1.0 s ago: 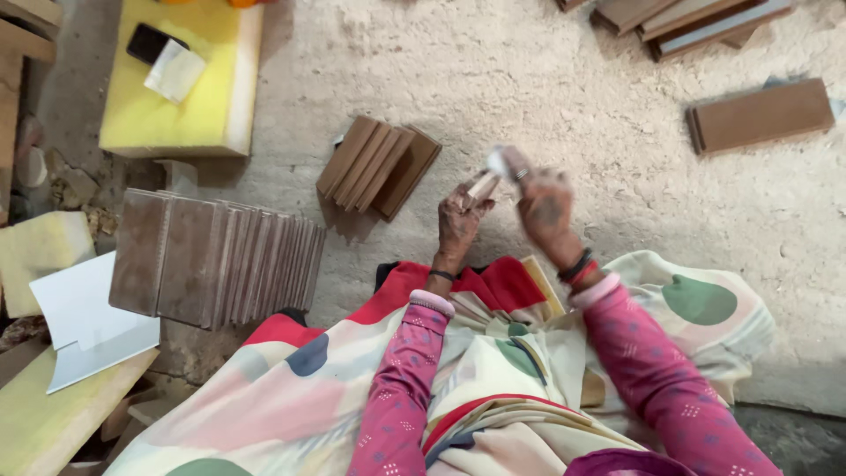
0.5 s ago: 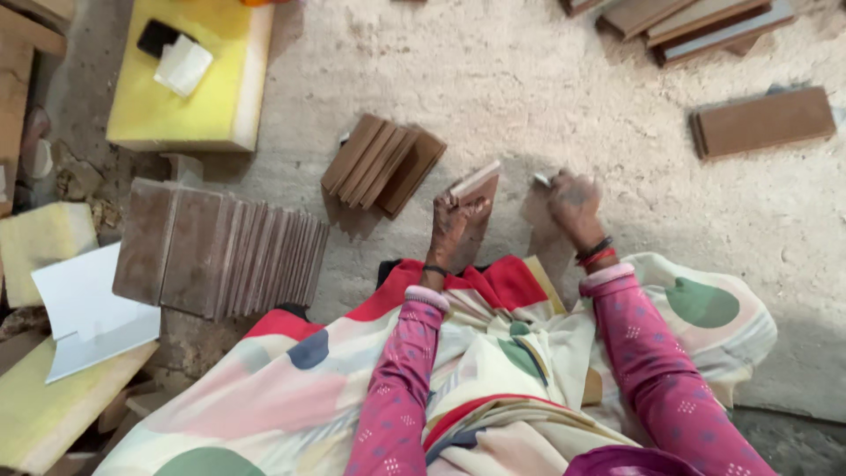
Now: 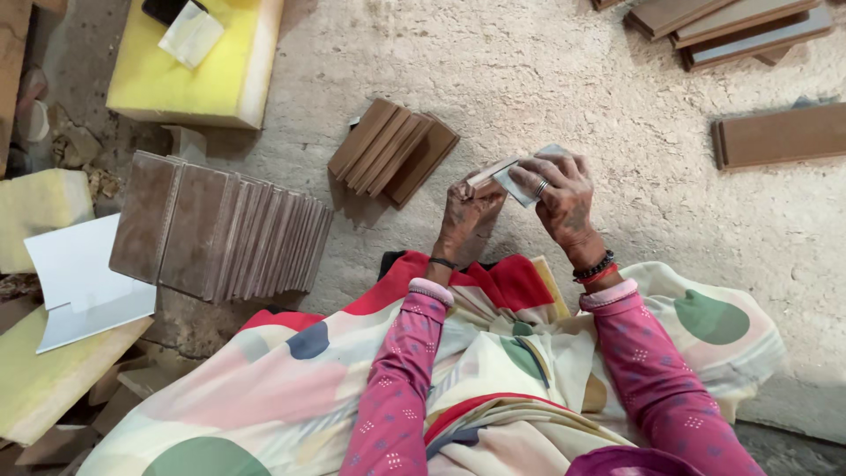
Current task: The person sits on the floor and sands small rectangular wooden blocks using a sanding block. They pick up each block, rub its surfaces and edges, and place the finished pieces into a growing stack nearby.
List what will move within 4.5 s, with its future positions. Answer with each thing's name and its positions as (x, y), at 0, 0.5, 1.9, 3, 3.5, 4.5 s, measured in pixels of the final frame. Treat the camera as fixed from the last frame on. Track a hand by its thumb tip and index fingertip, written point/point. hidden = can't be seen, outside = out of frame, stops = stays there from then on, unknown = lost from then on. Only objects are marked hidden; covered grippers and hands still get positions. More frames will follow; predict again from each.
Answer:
brown rectangular wooden block: (490, 181) (499, 179) (487, 179) (471, 195) (498, 192) (498, 192)
small pale sanding block: (529, 176) (540, 174) (552, 173) (544, 172) (518, 163) (534, 165)
left hand: (499, 191)/(503, 168) (508, 191)/(505, 170) (493, 185)/(484, 184) (473, 195)/(455, 171) (494, 209)/(481, 195) (485, 211)/(475, 192)
right hand: (530, 178)/(511, 170) (519, 182)/(516, 172) (564, 165)/(549, 155) (554, 182)/(548, 177) (535, 176)/(520, 148) (552, 180)/(538, 149)

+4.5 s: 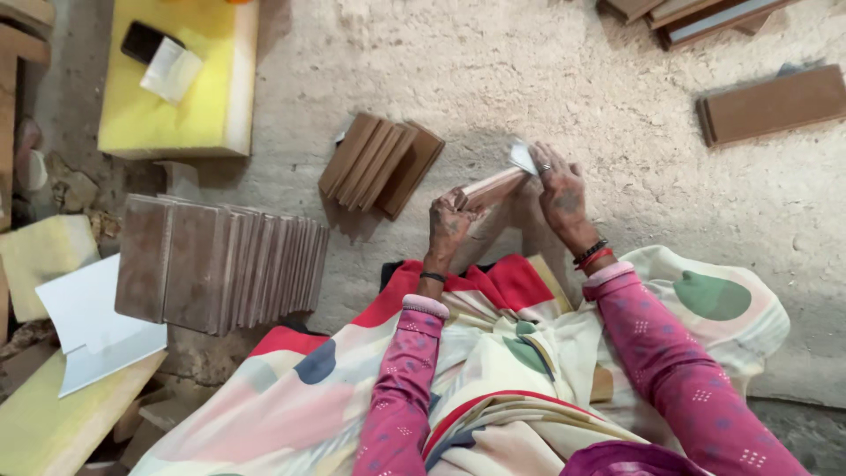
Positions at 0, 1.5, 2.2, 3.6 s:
small pale sanding block: (525, 159) (547, 157) (542, 165) (509, 192)
right hand: (544, 171)/(527, 143) (559, 165)/(551, 157) (554, 158)/(544, 157) (501, 181)/(505, 180)

